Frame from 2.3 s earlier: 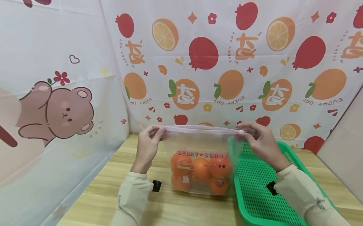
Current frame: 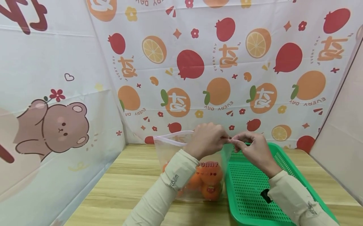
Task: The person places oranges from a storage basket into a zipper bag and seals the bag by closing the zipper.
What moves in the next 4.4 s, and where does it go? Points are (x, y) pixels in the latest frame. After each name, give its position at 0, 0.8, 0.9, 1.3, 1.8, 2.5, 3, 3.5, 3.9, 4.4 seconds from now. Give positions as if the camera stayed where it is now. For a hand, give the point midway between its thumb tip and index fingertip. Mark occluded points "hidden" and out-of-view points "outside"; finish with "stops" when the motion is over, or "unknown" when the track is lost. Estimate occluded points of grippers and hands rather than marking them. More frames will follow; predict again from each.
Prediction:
clear zipper bag of oranges: (194, 168) (192, 170) (192, 170) (192, 169) (191, 168) (193, 168) (194, 168) (189, 182) (188, 193) (190, 188)
left hand: (221, 142) (205, 144) (204, 144) (197, 143) (187, 140) (162, 139) (149, 140) (142, 151) (149, 153) (158, 155)
right hand: (222, 142) (221, 143) (221, 142) (220, 142) (222, 142) (225, 141) (225, 141) (226, 149) (216, 152) (212, 154)

